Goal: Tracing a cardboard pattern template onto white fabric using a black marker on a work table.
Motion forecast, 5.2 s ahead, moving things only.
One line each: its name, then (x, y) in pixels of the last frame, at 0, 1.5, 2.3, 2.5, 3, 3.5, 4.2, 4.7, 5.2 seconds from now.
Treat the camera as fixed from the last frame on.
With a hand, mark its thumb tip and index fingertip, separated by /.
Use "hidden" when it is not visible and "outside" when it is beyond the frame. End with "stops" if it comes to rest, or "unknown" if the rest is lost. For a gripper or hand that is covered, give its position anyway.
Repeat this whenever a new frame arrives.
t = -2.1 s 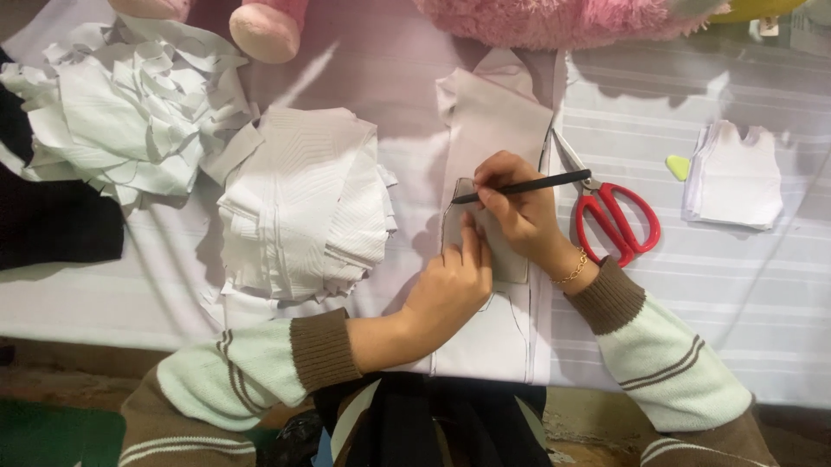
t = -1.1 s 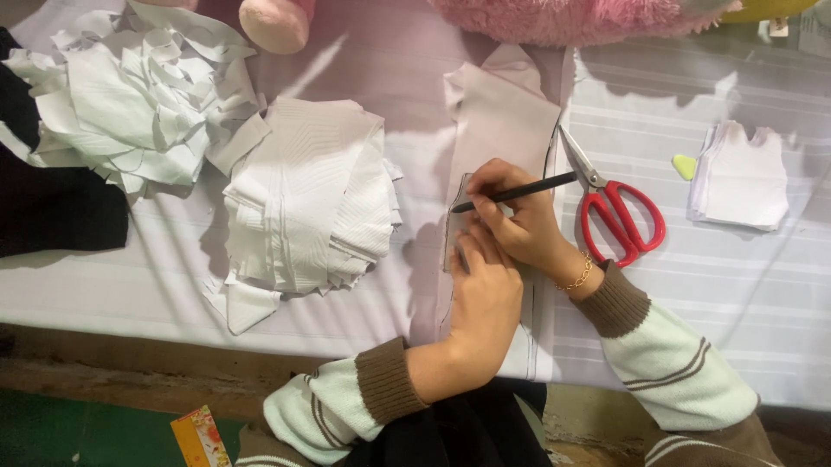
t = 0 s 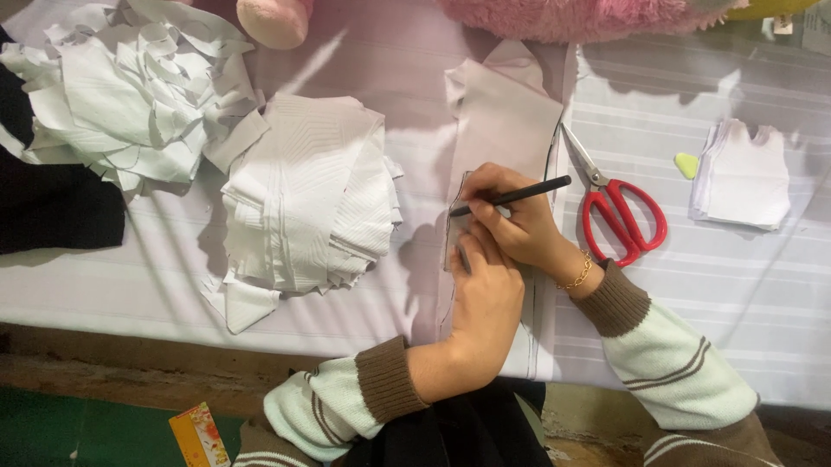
black marker: (510, 197) (508, 198) (492, 222) (490, 223) (473, 228) (477, 230) (534, 196) (684, 281) (536, 323)
left hand: (489, 275)/(484, 251) (492, 273)/(489, 238) (492, 286)/(495, 240) (492, 284)/(495, 238) (489, 284)/(493, 257) (486, 281)/(493, 253) (496, 259)/(501, 222) (483, 263)/(493, 258) (490, 248)/(502, 248)
right hand: (472, 197)/(462, 195) (467, 203)/(460, 202) (473, 215)/(459, 212) (471, 217)/(458, 214) (454, 227)/(435, 232) (454, 221)/(434, 226) (506, 177)/(490, 166) (676, 271)/(690, 264) (500, 309)/(502, 303)

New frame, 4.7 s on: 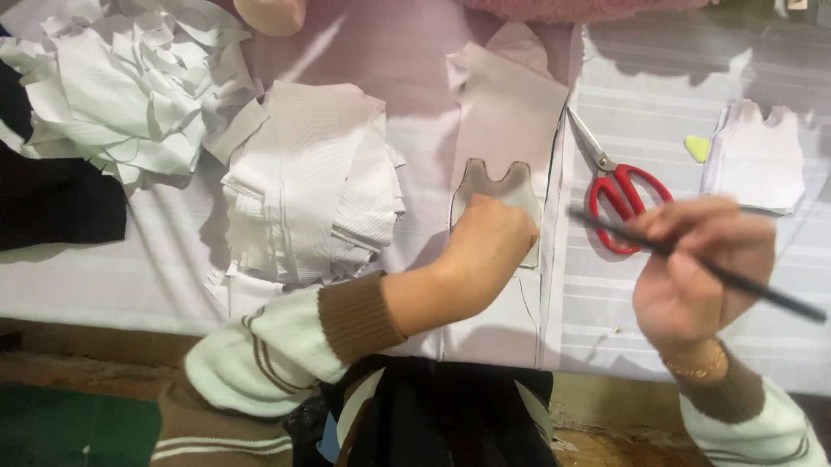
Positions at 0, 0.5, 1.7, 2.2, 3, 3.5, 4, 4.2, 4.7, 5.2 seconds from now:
black marker: (696, 265) (543, 311) (579, 291) (578, 297) (603, 301) (581, 298) (602, 292) (598, 296) (644, 277) (537, 193)
left hand: (488, 252)/(498, 247) (494, 236)/(507, 236) (482, 255)/(503, 255) (473, 258)/(493, 249) (484, 274)/(516, 251) (488, 267)/(517, 253) (473, 271)/(514, 252) (469, 274)/(511, 252) (470, 254)/(513, 239) (437, 213)/(475, 202)
right hand: (687, 255)/(702, 248) (505, 297)/(507, 291) (555, 275)/(553, 274) (546, 278)/(545, 275) (585, 278)/(585, 276) (553, 273)/(547, 270) (586, 268)/(567, 270) (582, 268)/(559, 272) (639, 246)/(623, 247) (505, 230)/(529, 156)

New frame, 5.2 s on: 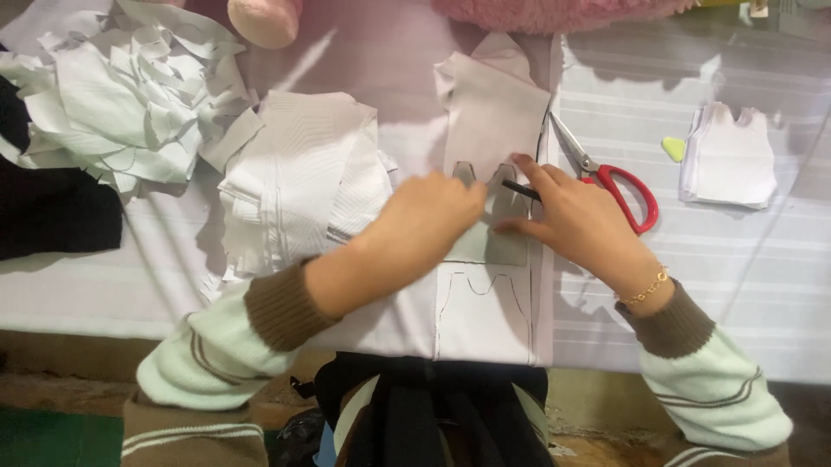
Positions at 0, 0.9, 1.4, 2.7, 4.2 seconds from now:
black marker: (526, 192) (709, 127) (647, 139) (544, 222) (552, 91)
vest-shaped cardboard template: (484, 218) (613, 128) (603, 131) stops
long white fabric strip: (488, 210) (483, 228) (484, 225) (486, 224) (473, 207)
left hand: (430, 213)/(466, 202) (465, 379)/(472, 382) (460, 354)/(468, 363) (493, 307)/(460, 209) (466, 340)/(486, 290)
right hand: (496, 228)/(516, 157) (682, 86)/(687, 93) (609, 140)/(612, 135) (513, 233)/(520, 209) (533, 99)/(534, 62)

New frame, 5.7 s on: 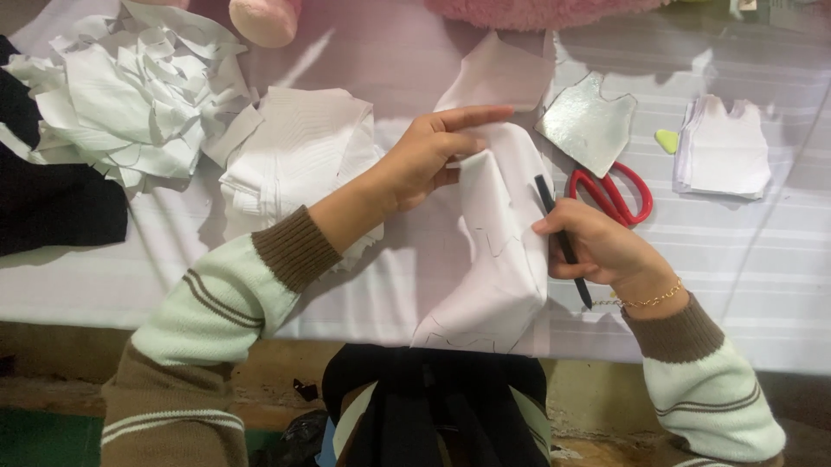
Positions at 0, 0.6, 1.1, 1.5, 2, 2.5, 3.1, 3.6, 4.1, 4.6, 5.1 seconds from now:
black marker: (564, 241) (554, 188) (560, 141) (575, 152) (650, 182) (577, 322) (574, 303) (646, 177) (546, 242) (536, 254) (539, 257)
vest-shaped cardboard template: (588, 125) (588, 125) (588, 125) (588, 125) (588, 125) (588, 125) (588, 125) (589, 121) (472, 184) (465, 189) (463, 192)
long white fabric strip: (500, 244) (469, 226) (473, 211) (468, 212) (469, 217) stops
left hand: (482, 150)/(508, 110) (488, 108)/(498, 88) (479, 82)/(513, 40) (452, 82)/(453, 36) (459, 344)/(440, 312) (410, 326)/(429, 330) (457, 374)/(445, 348) (462, 238)/(465, 179) (430, 151)/(443, 122) (432, 169)/(447, 145) (443, 190)/(448, 148)
right hand: (539, 228)/(544, 240) (517, 167)/(513, 134) (538, 97)/(526, 72) (544, 100)/(525, 88) (584, 127)/(591, 194) (504, 376)/(512, 349) (519, 305)/(525, 299) (578, 157)/(585, 133) (488, 222)/(467, 196) (459, 251)/(456, 213) (463, 255)/(455, 220)

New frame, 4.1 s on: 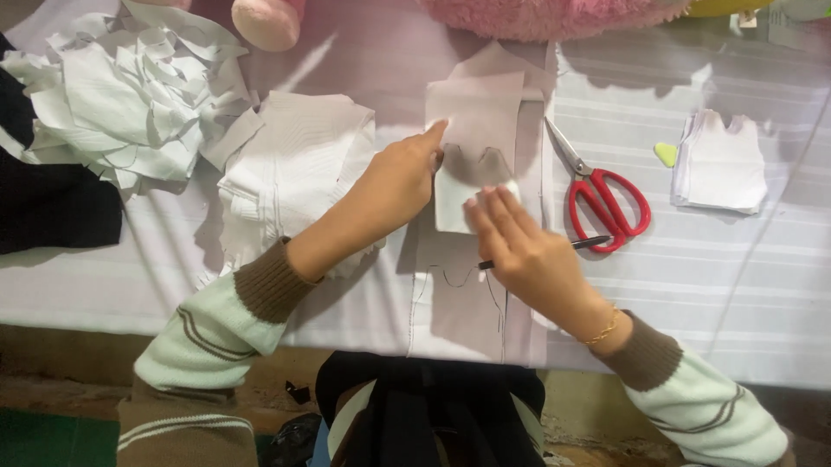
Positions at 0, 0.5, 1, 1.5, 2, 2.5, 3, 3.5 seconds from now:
black marker: (545, 252) (534, 263) (537, 266) (539, 263) (547, 240) (597, 160) (581, 149) (573, 160)
left hand: (431, 157)/(444, 128) (432, 175)/(447, 151) (442, 196)/(449, 154) (441, 200)/(448, 156) (440, 203)/(460, 208) (444, 211)/(456, 207) (476, 235)/(480, 195) (478, 236)/(502, 189)
right hand: (487, 230)/(467, 203) (457, 257)/(455, 220) (462, 262)/(454, 226) (485, 261)/(458, 224) (508, 232)/(488, 206) (668, 96)/(571, 148) (567, 139)/(572, 144) (562, 156)/(562, 155)

